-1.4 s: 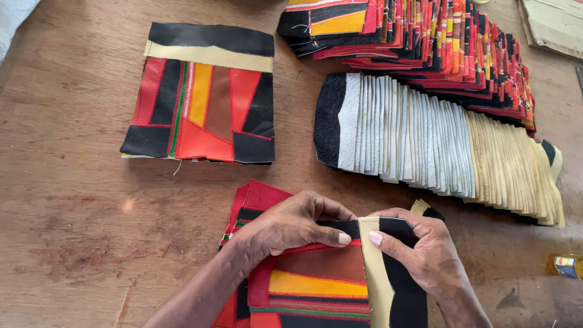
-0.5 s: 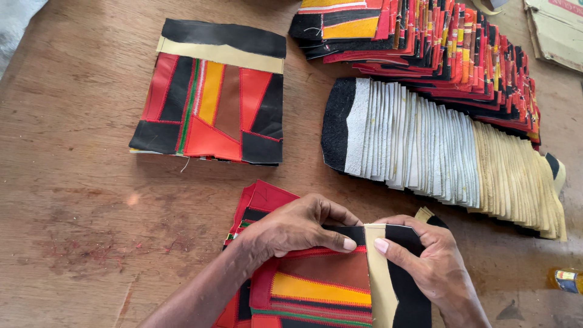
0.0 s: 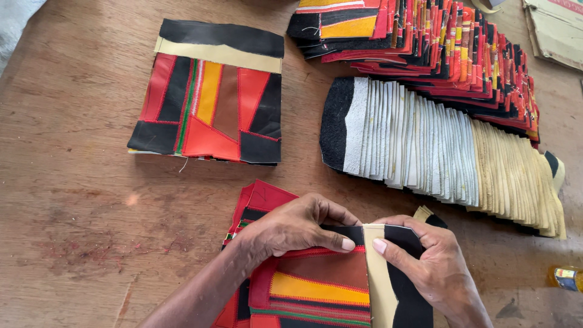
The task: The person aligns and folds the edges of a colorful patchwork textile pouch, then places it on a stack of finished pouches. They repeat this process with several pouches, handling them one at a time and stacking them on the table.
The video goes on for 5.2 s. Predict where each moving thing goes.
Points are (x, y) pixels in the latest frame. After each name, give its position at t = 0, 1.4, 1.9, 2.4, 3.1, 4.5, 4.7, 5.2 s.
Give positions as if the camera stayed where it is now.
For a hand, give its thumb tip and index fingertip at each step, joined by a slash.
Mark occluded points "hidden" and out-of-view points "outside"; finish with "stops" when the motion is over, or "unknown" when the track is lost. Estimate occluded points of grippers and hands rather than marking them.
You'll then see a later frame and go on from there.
left hand: (351, 250)/(365, 233) (359, 240)/(363, 237) (358, 257)/(364, 240) (356, 255)/(359, 235) (357, 255)/(357, 237) (353, 259)/(367, 231) (354, 253)/(358, 239) (351, 270)/(358, 245)
right hand: (377, 244)/(373, 231) (373, 242)/(372, 239) (372, 250)/(372, 245) (372, 255)/(369, 247) (368, 253)/(366, 244) (361, 257)/(369, 248) (364, 245)/(372, 248) (366, 268)/(363, 254)

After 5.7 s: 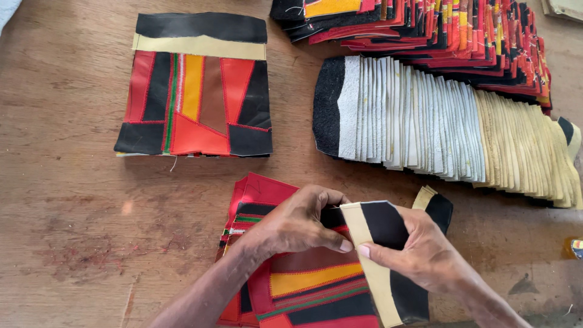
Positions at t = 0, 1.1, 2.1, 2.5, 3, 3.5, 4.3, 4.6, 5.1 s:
patchwork pouch panel with black and cream top band: (335, 271) (329, 269) (315, 256) (315, 232) (299, 252) (311, 246) (320, 248) (316, 251) (313, 260)
left hand: (351, 251)/(359, 223) (337, 223)/(342, 211) (229, 293)/(291, 226) (282, 226)/(283, 219) (270, 262)/(276, 237) (279, 246)/(280, 220) (292, 257)/(289, 227) (291, 249)/(288, 227) (287, 258)/(286, 239)
right hand: (361, 250)/(361, 234) (343, 216)/(345, 207) (341, 240)/(336, 209) (335, 210)/(328, 172) (306, 221)/(302, 191) (319, 218)/(320, 191) (318, 218)/(329, 203) (310, 230)/(317, 173) (309, 244)/(312, 178)

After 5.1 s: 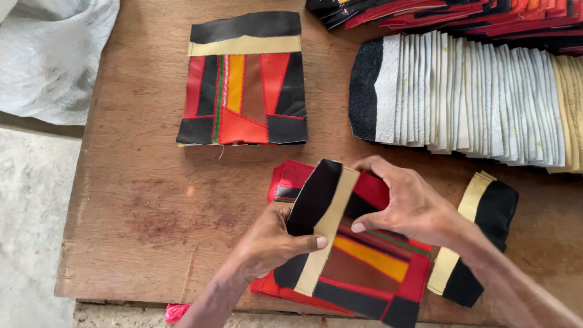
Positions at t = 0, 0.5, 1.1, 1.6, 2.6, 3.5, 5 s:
patchwork pouch panel with black and cream top band: (353, 246) (358, 253) (358, 253) (358, 254) (358, 252) (359, 251) (364, 254)
left hand: (326, 242)/(327, 224) (329, 245)/(335, 219) (333, 255)/(335, 218) (338, 257)/(340, 222) (342, 243)/(345, 216) (341, 243)/(342, 221) (351, 245)/(354, 213)
right hand: (350, 229)/(353, 165) (365, 234)/(366, 225) (364, 232)/(366, 227) (361, 231)/(376, 225) (368, 232)/(371, 221) (369, 232)/(371, 222) (364, 236)/(367, 224)

